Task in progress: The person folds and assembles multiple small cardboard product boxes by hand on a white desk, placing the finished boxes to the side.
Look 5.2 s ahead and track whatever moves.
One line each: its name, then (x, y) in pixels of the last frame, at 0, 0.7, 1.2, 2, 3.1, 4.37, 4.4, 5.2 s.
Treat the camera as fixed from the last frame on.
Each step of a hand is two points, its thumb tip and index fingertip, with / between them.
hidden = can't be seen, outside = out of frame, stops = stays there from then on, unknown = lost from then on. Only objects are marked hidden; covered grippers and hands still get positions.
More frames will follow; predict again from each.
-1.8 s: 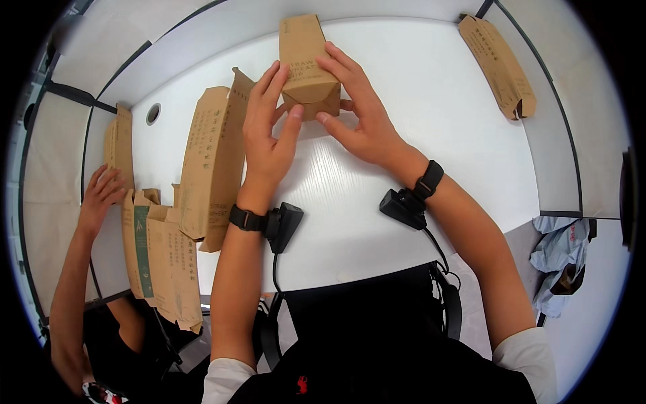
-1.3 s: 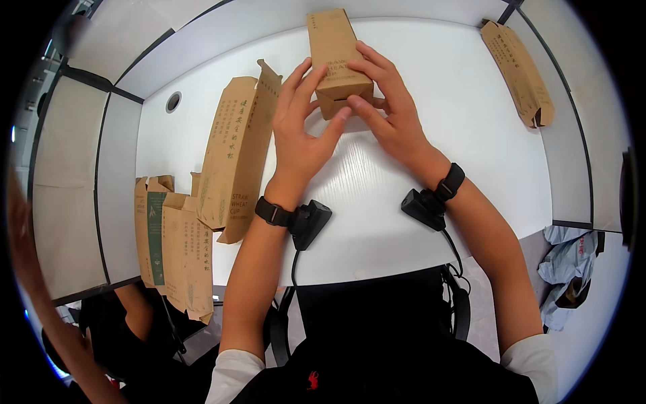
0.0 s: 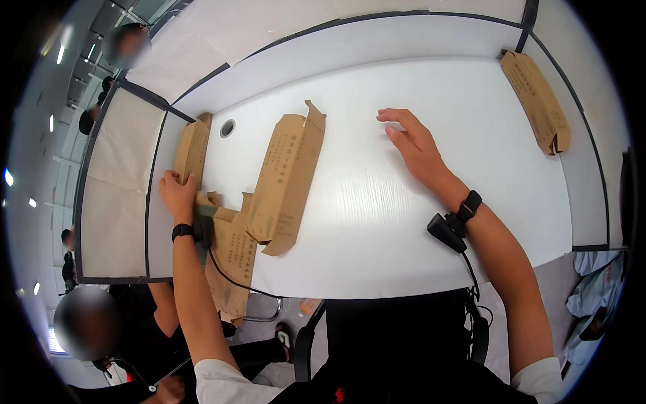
brown cardboard box with green panel: (287, 180) (287, 180) (388, 119) (557, 153) (359, 97) (388, 87) (388, 88) (395, 85)
brown cardboard box with green panel: (207, 210) (206, 243) (302, 194) (465, 96) (487, 103) stops
flat brown printed cardboard box: (232, 258) (232, 258) (364, 227) (511, 128) (530, 127) stops
left hand: (192, 173)/(176, 171) (238, 267)/(202, 247) (336, 216)/(279, 201) (483, 124)/(444, 93) (337, 111)/(340, 99) (350, 121)/(354, 122) (349, 121)/(352, 119) (356, 124)/(354, 115)
right hand: (391, 130)/(382, 120) (370, 164)/(357, 140) (352, 180)/(355, 135) (561, 186)/(577, 148) (390, 106)/(380, 82) (362, 126)/(378, 89) (362, 125)/(378, 89) (380, 117)/(384, 83)

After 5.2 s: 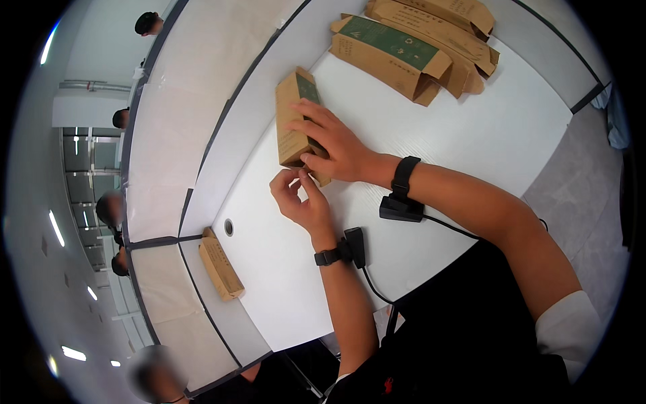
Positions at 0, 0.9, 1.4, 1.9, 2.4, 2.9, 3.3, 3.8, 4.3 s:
brown cardboard box with green panel: (300, 119) (289, 123) (290, 124) (282, 139) (262, 165) (200, 272) (202, 266) stops
brown cardboard box with green panel: (389, 57) (389, 57) (389, 57) (389, 57) (389, 57) (389, 57) (389, 57) (389, 57) (372, 72)
flat brown printed cardboard box: (442, 42) (442, 42) (442, 42) (442, 42) (442, 42) (442, 42) (442, 42) (442, 42) (415, 57)
left hand: (298, 173)/(291, 168) (292, 169)/(302, 167) (294, 167)/(305, 168) (318, 164)/(264, 167) (268, 189)/(239, 203) (208, 288)/(200, 299) (238, 257)/(216, 265) (304, 168)/(289, 166) (310, 160)/(291, 159)
right hand: (307, 157)/(287, 129) (296, 157)/(281, 124) (296, 160)/(279, 129) (298, 156)/(280, 134) (304, 131)/(292, 119) (307, 127)/(299, 127) (311, 127)/(304, 129) (334, 94)/(322, 73) (379, 87)/(397, 56)

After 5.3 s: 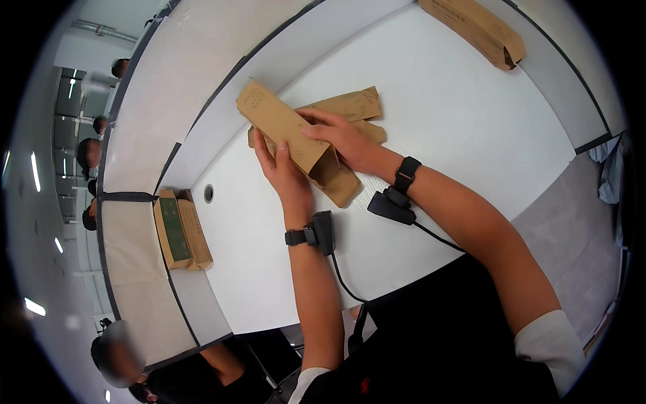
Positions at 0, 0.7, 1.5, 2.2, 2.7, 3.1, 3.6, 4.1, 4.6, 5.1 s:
brown cardboard box with green panel: (291, 136) (291, 136) (289, 137) (261, 167) (286, 152) (272, 156) (250, 139) (283, 127) (287, 116) (287, 108)
flat brown printed cardboard box: (341, 111) (341, 111) (341, 111) (341, 111) (341, 111) (371, 74) (378, 73) stops
left hand: (279, 141)/(261, 128) (276, 143)/(258, 129) (276, 143)/(260, 127) (270, 163)/(245, 149) (266, 158)/(253, 141) (246, 163)/(247, 150) (277, 154)/(269, 144) (260, 165)/(248, 146) (290, 154)/(278, 133) (279, 156)/(261, 144)
right hand: (302, 133)/(289, 118) (299, 133)/(288, 119) (295, 137)/(289, 119) (299, 135)/(287, 117) (294, 150)/(282, 123) (339, 99)/(345, 78) (301, 162)/(280, 133) (292, 162)/(292, 112) (306, 145)/(302, 120) (310, 143)/(298, 123)

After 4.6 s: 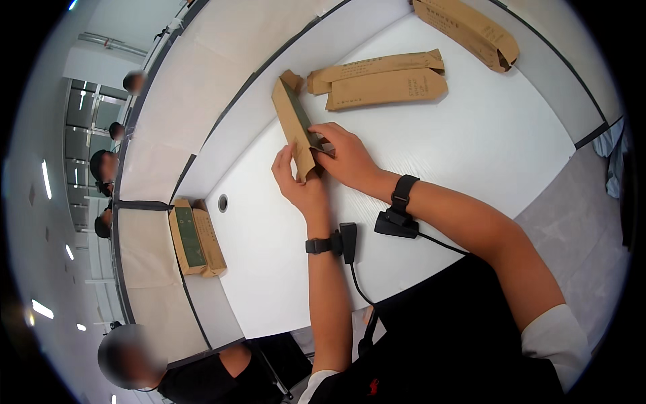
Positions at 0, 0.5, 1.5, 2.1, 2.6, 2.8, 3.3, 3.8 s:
brown cardboard box with green panel: (297, 126) (297, 119) (293, 112) stops
left hand: (301, 162)/(289, 142) (290, 164)/(274, 153) (297, 157)/(271, 151) (289, 163)/(281, 152) (287, 165)/(285, 148) (285, 166)/(283, 149) (288, 169)/(285, 148) (299, 159)/(295, 145)
right hand: (316, 154)/(311, 130) (319, 152)/(307, 133) (315, 156)/(304, 139) (319, 144)/(317, 132) (320, 145)/(320, 137) (318, 145)/(320, 137) (320, 139)/(324, 132) (314, 148)/(317, 144)

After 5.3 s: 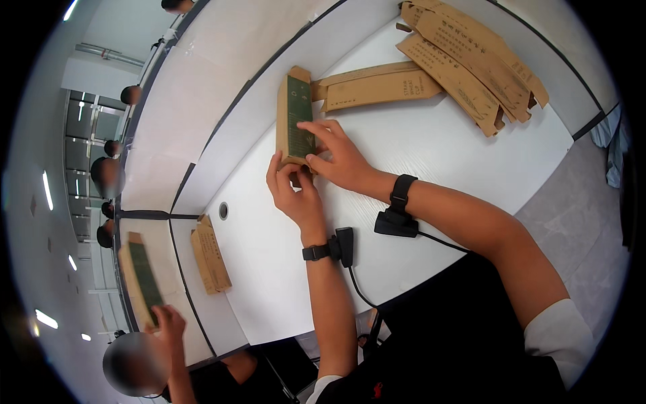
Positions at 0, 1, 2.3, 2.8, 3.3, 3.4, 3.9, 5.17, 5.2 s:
left hand: (298, 168)/(297, 167) (293, 174)/(297, 170) (302, 163)/(305, 159) (299, 161)/(303, 164) (298, 162)/(295, 162) (299, 163)/(296, 161) (300, 164)/(298, 164) (297, 165)/(280, 158) (297, 165)/(280, 159)
right hand: (310, 157)/(300, 130) (313, 166)/(288, 150) (323, 147)/(302, 120) (314, 153)/(298, 124) (310, 155)/(299, 123) (311, 155)/(300, 122) (311, 150)/(301, 122) (311, 159)/(296, 121) (312, 159)/(297, 121)

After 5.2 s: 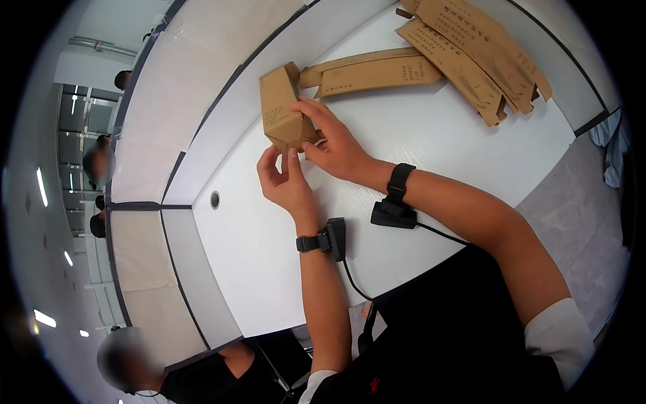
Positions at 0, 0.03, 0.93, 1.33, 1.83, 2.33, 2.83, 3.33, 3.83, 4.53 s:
brown cardboard box with green panel: (285, 107) (285, 107) (264, 126) (232, 175) (196, 238) stops
flat brown printed cardboard box: (371, 73) (371, 73) (371, 73) (371, 73) (371, 73) (371, 73) (363, 74) (313, 143) (293, 132) (284, 122)
left hand: (291, 152)/(274, 146) (291, 152)/(274, 146) (282, 157)/(239, 160) (240, 213)/(222, 223) (232, 260)/(218, 275) (247, 231)/(234, 227) (287, 197)/(267, 187) (314, 182)/(293, 167) (315, 151)/(273, 138) (303, 162)/(273, 143)
right hand: (306, 146)/(290, 106) (306, 146)/(291, 106) (306, 132)/(297, 106) (309, 133)/(303, 109) (311, 133)/(304, 109) (308, 143)/(302, 119) (359, 95)/(370, 62) (336, 171)/(328, 128) (309, 131)/(299, 116) (317, 153)/(301, 114)

